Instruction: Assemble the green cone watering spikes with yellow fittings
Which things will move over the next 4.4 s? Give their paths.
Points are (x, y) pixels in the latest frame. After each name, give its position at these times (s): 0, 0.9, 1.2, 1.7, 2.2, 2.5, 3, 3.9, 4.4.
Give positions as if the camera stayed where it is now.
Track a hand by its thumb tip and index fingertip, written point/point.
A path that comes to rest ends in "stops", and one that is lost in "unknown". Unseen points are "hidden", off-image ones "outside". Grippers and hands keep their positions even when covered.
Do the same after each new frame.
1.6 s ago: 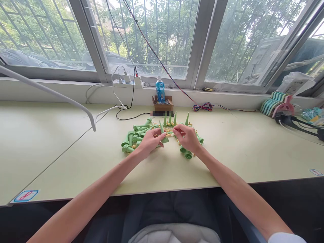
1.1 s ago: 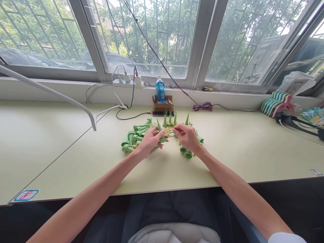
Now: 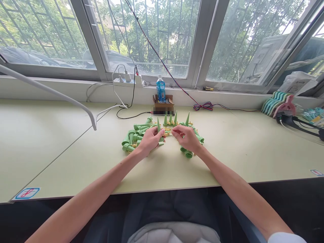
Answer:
right hand: (172, 132)/(171, 135) (170, 134)/(169, 136) (170, 135)/(169, 136) (169, 136)/(168, 137) (168, 138)/(167, 137) (169, 137)/(168, 137) (169, 137)/(169, 139) (170, 134)/(175, 143) (168, 137)/(169, 136)

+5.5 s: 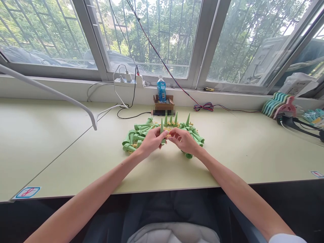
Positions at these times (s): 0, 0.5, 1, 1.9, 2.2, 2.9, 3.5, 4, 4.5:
right hand: (168, 138)/(169, 137) (170, 136)/(172, 143) (168, 138)/(169, 137) (168, 138)/(169, 138) (169, 137)/(171, 142) (169, 138)/(169, 140) (169, 139)/(168, 140) (169, 138)/(169, 142) (169, 139)/(169, 138)

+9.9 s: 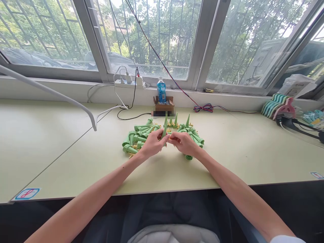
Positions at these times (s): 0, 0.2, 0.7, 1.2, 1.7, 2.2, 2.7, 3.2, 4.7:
green cone watering spike: (165, 131) (165, 131) (164, 132) (164, 132) (164, 133) (169, 140) (171, 141) (171, 140) hidden
left hand: (171, 136)/(167, 140) (171, 136)/(167, 141) (172, 136)/(168, 141) (172, 137)/(168, 141) (173, 136)/(169, 141) (174, 143)/(172, 145) (170, 137)/(170, 140) (176, 156)/(171, 159) (177, 158)/(174, 162)
right hand: (169, 140)/(173, 144) (169, 141)/(173, 144) (169, 142)/(173, 145) (168, 142)/(172, 145) (169, 137)/(171, 140) (173, 133)/(174, 136) (173, 133)/(174, 138) (173, 134)/(173, 137) (159, 116)/(158, 120)

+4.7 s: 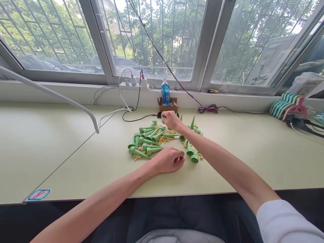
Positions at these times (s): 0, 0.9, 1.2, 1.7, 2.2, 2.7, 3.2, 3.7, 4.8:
green cone watering spike: (154, 123) (154, 123) hidden hidden hidden (155, 123) (178, 134) (175, 135) (173, 144)
left hand: (183, 160)/(180, 164) (183, 160)/(180, 164) (183, 160)/(180, 164) (182, 160)/(179, 164) (182, 160)/(179, 164) (184, 159)/(177, 163) (173, 136)/(168, 147) (171, 122)/(172, 129) (176, 137)/(172, 142)
right hand: (164, 117)/(162, 121) (165, 117)/(164, 116) (157, 120)/(155, 123) (150, 121)/(151, 125) unknown

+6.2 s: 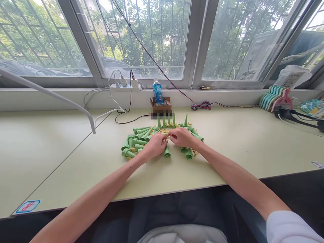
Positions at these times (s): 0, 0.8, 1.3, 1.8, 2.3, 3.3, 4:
left hand: (167, 140)/(167, 143) (161, 138)/(159, 144) (161, 140)/(158, 146) (161, 141)/(160, 147) (162, 139)/(160, 144) (170, 131)/(167, 135) (168, 130)/(167, 137)

